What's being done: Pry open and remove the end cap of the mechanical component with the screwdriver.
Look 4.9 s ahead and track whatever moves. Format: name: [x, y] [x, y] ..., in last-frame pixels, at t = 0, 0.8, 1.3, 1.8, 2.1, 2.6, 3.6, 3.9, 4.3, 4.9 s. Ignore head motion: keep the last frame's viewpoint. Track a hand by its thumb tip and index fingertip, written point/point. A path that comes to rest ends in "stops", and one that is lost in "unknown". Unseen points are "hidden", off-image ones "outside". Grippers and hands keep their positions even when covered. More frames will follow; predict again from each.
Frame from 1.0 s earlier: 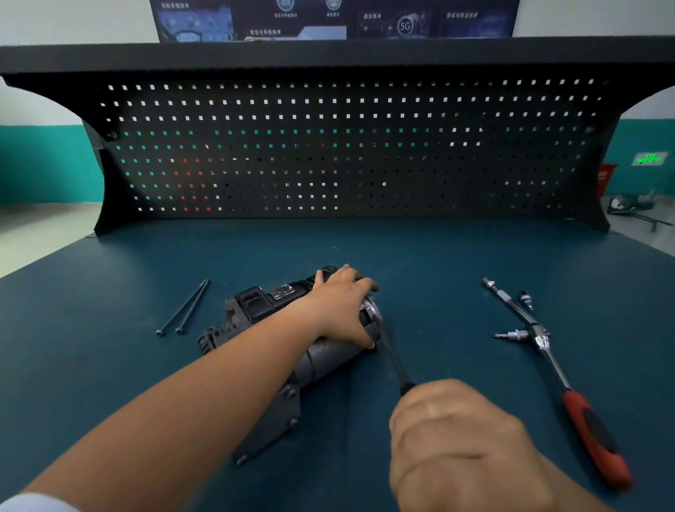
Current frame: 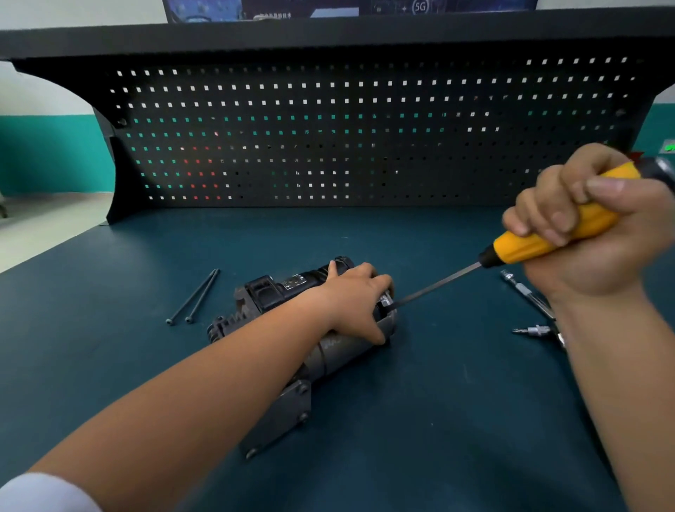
yellow-handled screwdriver: hidden [515, 239] [521, 253] [528, 269] [501, 233] [502, 249] [496, 231] [478, 234] [587, 211] outside
black and silver compressor assembly: hidden [307, 333] [306, 332] [305, 331] [307, 334] [305, 333] [289, 334] stops

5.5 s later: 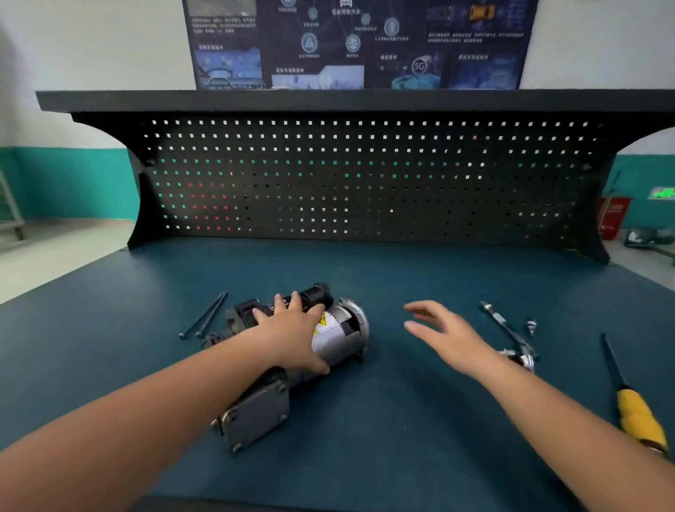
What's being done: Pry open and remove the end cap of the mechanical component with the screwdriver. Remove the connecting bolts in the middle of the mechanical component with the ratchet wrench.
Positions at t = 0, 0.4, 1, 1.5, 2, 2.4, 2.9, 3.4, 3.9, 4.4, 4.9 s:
black and silver compressor assembly: [283, 350] [252, 345] [257, 343] [251, 338] [247, 341] [242, 344] [251, 344] [276, 361] [329, 373] [326, 368] [348, 334]
round silver end cap: [359, 323] [346, 338] [396, 337] [427, 297] [232, 234] [130, 316] [131, 328] stops
left hand: [326, 372]/[320, 301] [278, 376]/[307, 308] [289, 376]/[310, 309] [305, 375]/[309, 298] [265, 257]/[222, 202] [166, 330]/[112, 299] [213, 308]/[213, 295] [244, 361]/[251, 318] [326, 366]/[342, 313] [388, 451]/[400, 367] [373, 404]/[355, 298]
right hand: [403, 328]/[402, 314] [349, 341]/[351, 312] [402, 329]/[408, 319] [431, 293]/[441, 282] [252, 225]/[257, 215] [243, 320]/[257, 296] [308, 291]/[303, 297] [339, 340]/[352, 327] [436, 373]/[435, 353] [401, 369]/[399, 334] [438, 291]/[394, 280]

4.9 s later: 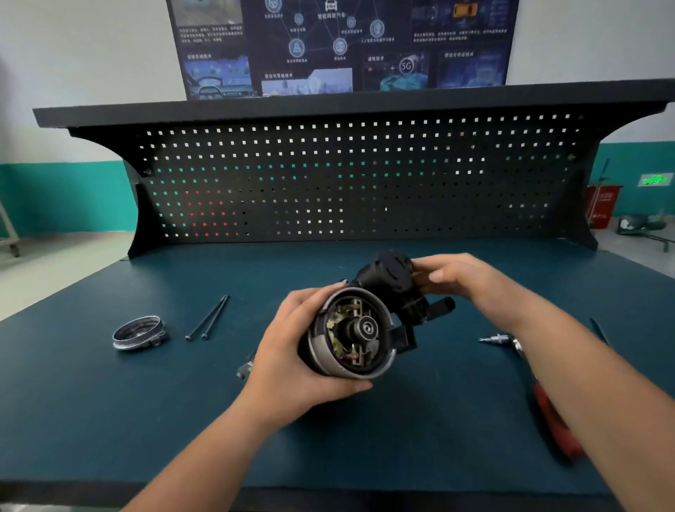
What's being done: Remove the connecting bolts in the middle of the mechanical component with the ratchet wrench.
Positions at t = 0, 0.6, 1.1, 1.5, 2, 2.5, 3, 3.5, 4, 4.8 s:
black and silver compressor assembly: [348, 322] [297, 297] [303, 296] [308, 300] [311, 305] [303, 308] [301, 309] [315, 305] [354, 310] [363, 310]
left hand: [374, 383]/[352, 288] [279, 276]/[273, 244] [271, 257]/[283, 252] [279, 272]/[278, 259] [300, 281]/[284, 262] [290, 277]/[292, 270] [284, 282]/[293, 276] [341, 343]/[314, 287] [372, 354]/[367, 289] [377, 317]/[394, 279]
right hand: [429, 278]/[388, 270] [347, 249]/[344, 240] [337, 249]/[330, 248] [323, 279]/[338, 257] [336, 319]/[351, 272] [316, 288]/[314, 236] [314, 289]/[324, 243] [323, 304]/[349, 232] [382, 324]/[391, 256] [407, 311]/[419, 299]

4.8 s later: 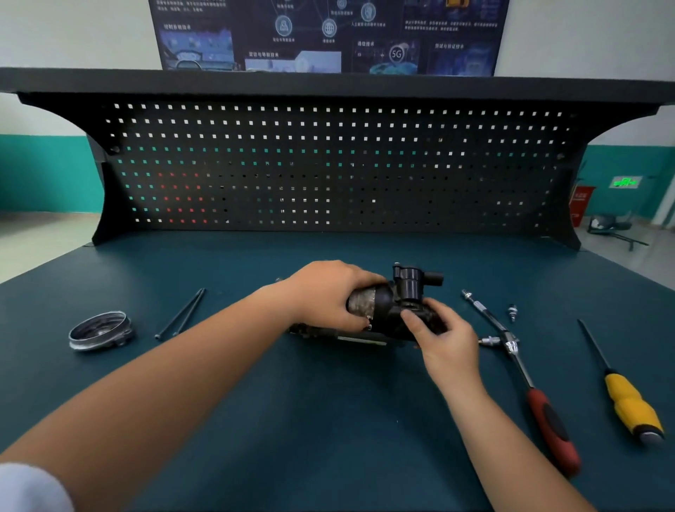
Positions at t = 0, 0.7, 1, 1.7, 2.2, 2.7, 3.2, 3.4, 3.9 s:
black and silver compressor assembly: [353, 311] [351, 303] [346, 299] [337, 314] stops
red-handled ratchet wrench: [533, 390] [533, 390] [533, 390] [533, 390] [543, 399] [456, 309] [322, 174] [334, 218] [354, 222]
chrome socket bit: [489, 341] [489, 341] [489, 341] [489, 341] [443, 290] [386, 229] hidden hidden hidden
left hand: [370, 320]/[387, 278] [367, 344]/[374, 274] [403, 336]/[359, 263] [339, 323]/[315, 279] [407, 389]/[419, 377] [323, 229]/[347, 228] [313, 251]/[312, 208] [329, 281]/[322, 245] [336, 296]/[310, 243]
right hand: [400, 312]/[413, 300] [367, 313]/[367, 325] [394, 255]/[387, 249] [357, 293]/[344, 284] [527, 392]/[539, 397] [448, 314]/[429, 293] [374, 186]/[375, 183] [400, 227]/[397, 150] [418, 163]/[411, 190]

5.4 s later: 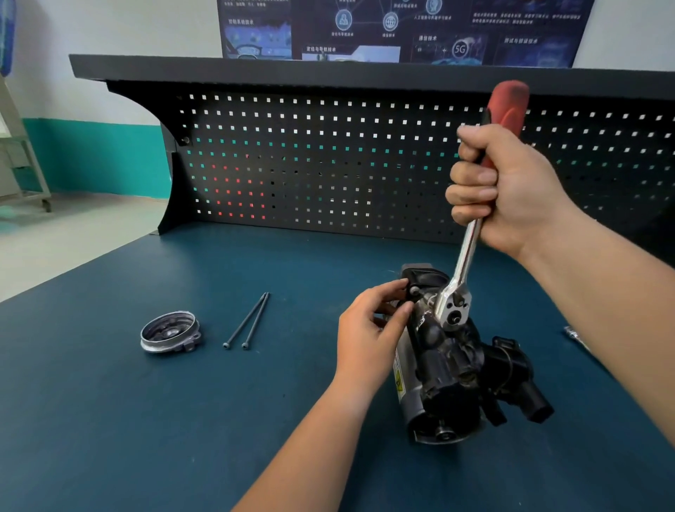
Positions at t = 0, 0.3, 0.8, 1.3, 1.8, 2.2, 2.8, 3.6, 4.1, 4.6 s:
red-handled ratchet wrench: [477, 213] [471, 218] [536, 278] outside outside outside outside hidden hidden hidden
chrome extension bar: [578, 340] [578, 340] [578, 340] [578, 340] [578, 340] [578, 340] [578, 340] outside outside outside
left hand: [407, 304]/[409, 281] [410, 307]/[410, 280] [413, 307]/[414, 280] outside outside outside outside outside outside outside
right hand: [452, 130]/[477, 153] [441, 130]/[465, 154] [582, 209]/[587, 235] outside outside outside [642, 367]/[654, 372] outside outside outside

